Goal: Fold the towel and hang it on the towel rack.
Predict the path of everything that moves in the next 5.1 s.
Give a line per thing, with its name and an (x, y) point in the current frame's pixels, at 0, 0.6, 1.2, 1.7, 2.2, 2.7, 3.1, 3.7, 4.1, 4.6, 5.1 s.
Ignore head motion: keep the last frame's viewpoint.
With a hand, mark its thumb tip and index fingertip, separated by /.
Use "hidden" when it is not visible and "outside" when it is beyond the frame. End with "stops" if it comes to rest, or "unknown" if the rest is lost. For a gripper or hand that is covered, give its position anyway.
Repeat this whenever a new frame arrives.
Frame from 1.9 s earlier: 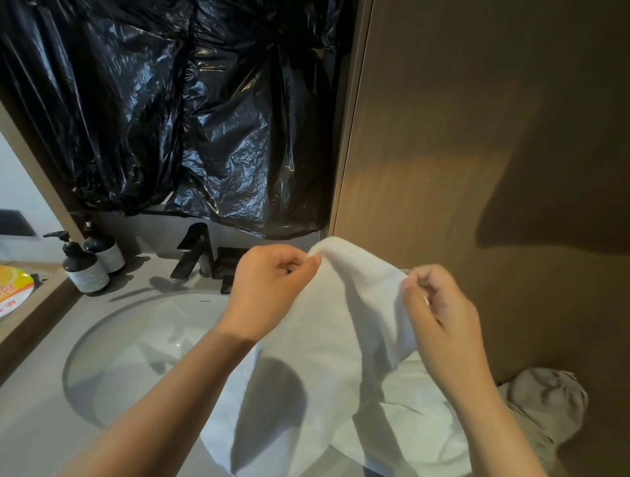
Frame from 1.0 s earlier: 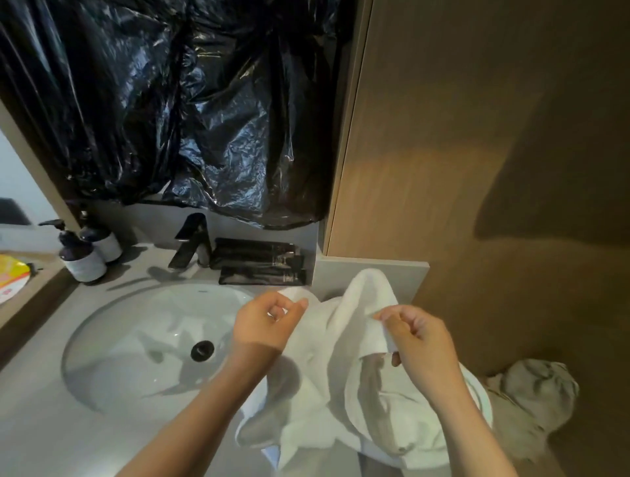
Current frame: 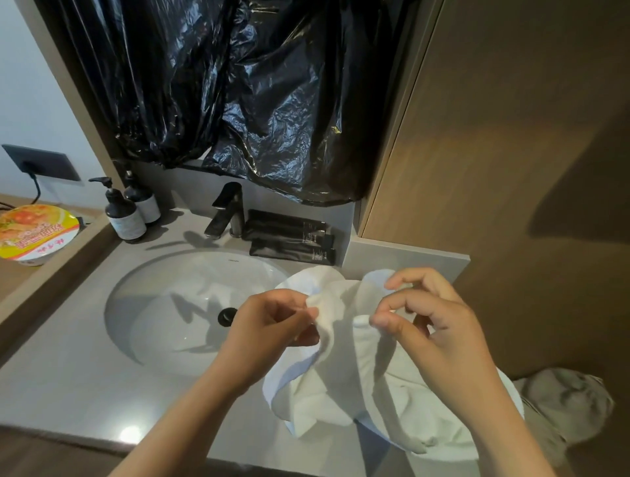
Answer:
white towel: (340, 364) (348, 381) (351, 383) (351, 386) (349, 364) (346, 355) (349, 342) (345, 336) (348, 239) (380, 169) (384, 212)
left hand: (311, 310)/(319, 320) (329, 339)/(341, 344) (340, 339)/(343, 345) (342, 333)/(349, 336) (324, 293)/(331, 300) (311, 270)/(321, 274) (299, 239)/(312, 243) (289, 192)/(304, 203) (264, 28)/(276, 51) outside outside/(302, 2)
right hand: (368, 307)/(373, 320) (353, 317)/(352, 329) (354, 319)/(351, 330) (353, 318)/(350, 327) (384, 319)/(383, 323) (396, 333)/(393, 340) (401, 358)/(410, 374) (435, 347)/(432, 350) (530, 179)/(524, 176) outside/(626, 48) (605, 114)/(599, 106)

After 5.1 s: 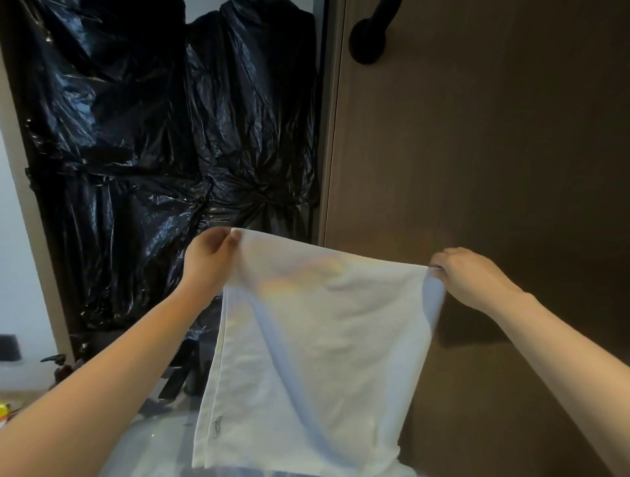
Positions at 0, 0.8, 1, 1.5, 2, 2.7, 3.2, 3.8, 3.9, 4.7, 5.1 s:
white towel: (315, 354) (324, 425) (323, 438) (332, 448) (327, 453) (327, 430) (338, 394) (358, 376) (355, 371) (332, 358) (314, 396)
left hand: (233, 228)/(242, 234) (319, 365)/(324, 366) (324, 379)/(332, 378) (328, 406)/(323, 384) (323, 422)/(322, 410) (304, 414)/(305, 414) (274, 389)/(274, 397) (246, 356)/(247, 362) (240, 345)/(243, 354) (245, 272)/(242, 273) (289, 316)/(284, 320)
right hand: (432, 269)/(429, 264) (345, 373)/(341, 354) (346, 394)/(338, 385) (349, 397)/(348, 406) (334, 397)/(331, 399) (350, 355)/(344, 357) (359, 296)/(353, 299) (393, 246)/(386, 249) (401, 247)/(394, 250) (439, 270)/(434, 273) (389, 304)/(394, 292)

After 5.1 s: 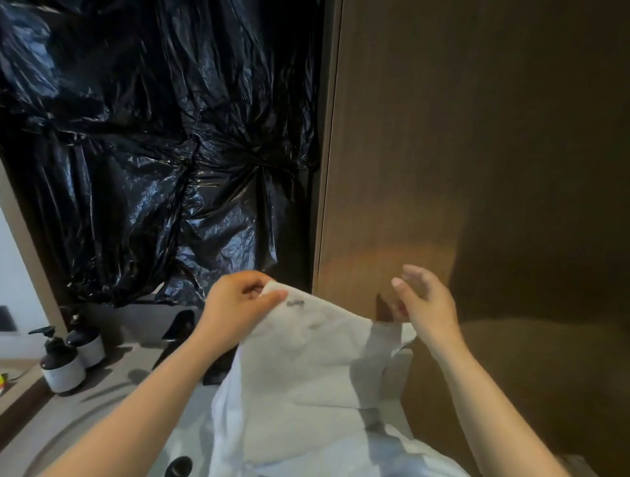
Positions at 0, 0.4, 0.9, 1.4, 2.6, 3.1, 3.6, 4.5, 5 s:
white towel: (310, 379) (315, 429) (306, 441) (314, 435) (346, 440) (347, 447) (340, 449) (339, 452) (335, 452)
left hand: (283, 292)/(277, 296) (312, 370)/(316, 364) (286, 400)/(275, 389) (296, 405)/(300, 398) (279, 400)/(286, 392) (222, 416)/(222, 413) (224, 435)/(242, 440) (219, 440)/(213, 431) (193, 432)/(189, 436)
right hand: (396, 279)/(401, 265) (331, 370)/(323, 360) (307, 387)/(301, 392) (329, 360)/(323, 364) (410, 360)/(401, 367) (411, 368)/(403, 370) (401, 369)/(394, 377) (404, 374)/(395, 380) (402, 369)/(394, 375)

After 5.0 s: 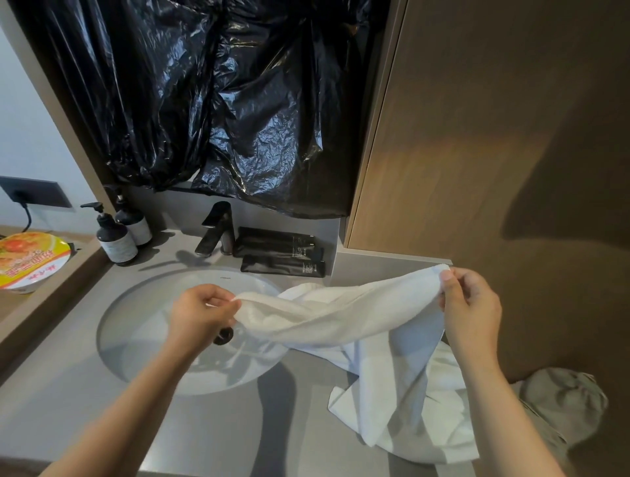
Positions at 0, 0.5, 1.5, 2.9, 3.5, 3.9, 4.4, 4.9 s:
white towel: (369, 334) (369, 318) (390, 188) (414, 185) (374, 340) (376, 355) (368, 371) (349, 381)
left hand: (236, 302)/(233, 304) (268, 339)/(264, 317) (262, 72)/(259, 68) outside (299, 250)/(289, 254) (308, 272)/(296, 282) (333, 290)/(335, 288) (339, 307)/(347, 302)
right hand: (450, 271)/(439, 276) (456, 247)/(446, 251) (578, 50)/(548, 80) outside/(622, 61) (484, 278)/(480, 301) (471, 284)/(467, 309) (412, 286)/(413, 306) (365, 310)/(359, 290)

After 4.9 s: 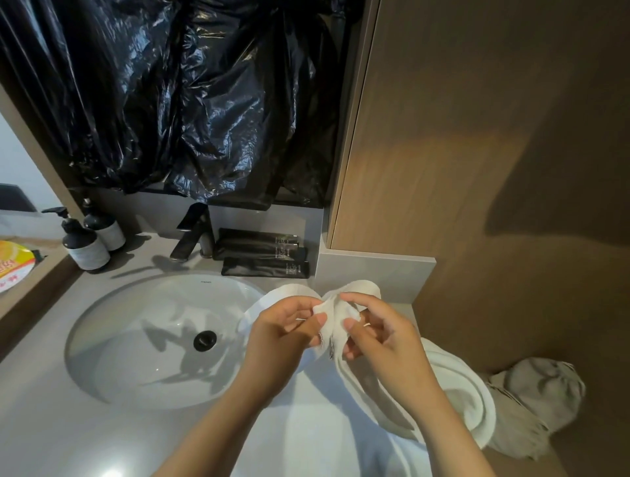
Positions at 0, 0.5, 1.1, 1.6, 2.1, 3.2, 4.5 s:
white towel: (330, 393) (335, 395) (336, 396) (338, 397) (321, 374) (298, 281) (317, 314)
left hand: (319, 315)/(327, 310) (318, 320)/(327, 313) (320, 318)/(328, 310) (324, 325)/(323, 301) (288, 290)/(287, 262) (297, 171)/(299, 132) (301, 241)/(301, 247)
right hand: (346, 318)/(339, 297) (347, 331)/(338, 308) (342, 322)/(350, 332) (337, 315)/(342, 320) (377, 309)/(378, 307) (397, 200)/(391, 149) (417, 190)/(416, 223)

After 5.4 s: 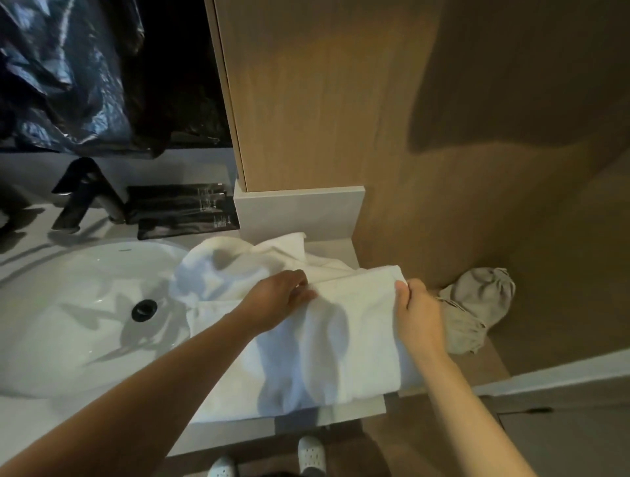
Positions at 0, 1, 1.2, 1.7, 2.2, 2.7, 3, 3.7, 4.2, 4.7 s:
white towel: (310, 349) (306, 347) (303, 352) (296, 360) (295, 361) (294, 359) (297, 357) (301, 357) (299, 353) (294, 356)
left hand: (311, 290)/(296, 293) (198, 362)/(190, 372) (202, 359)/(190, 384) (181, 376)/(164, 362) (182, 375)/(168, 396) (182, 373)/(165, 384) (183, 369)/(169, 379) (201, 372)/(173, 378) (195, 359)/(177, 352) (178, 416)/(163, 431)
right hand: (401, 280)/(400, 297) (271, 339)/(266, 326) (263, 345)/(263, 325) (259, 370)/(269, 333) (245, 325)/(240, 310) (234, 333)/(227, 311) (236, 342)/(235, 315) (249, 369)/(270, 338) (258, 360)/(272, 325) (258, 364)/(273, 327)

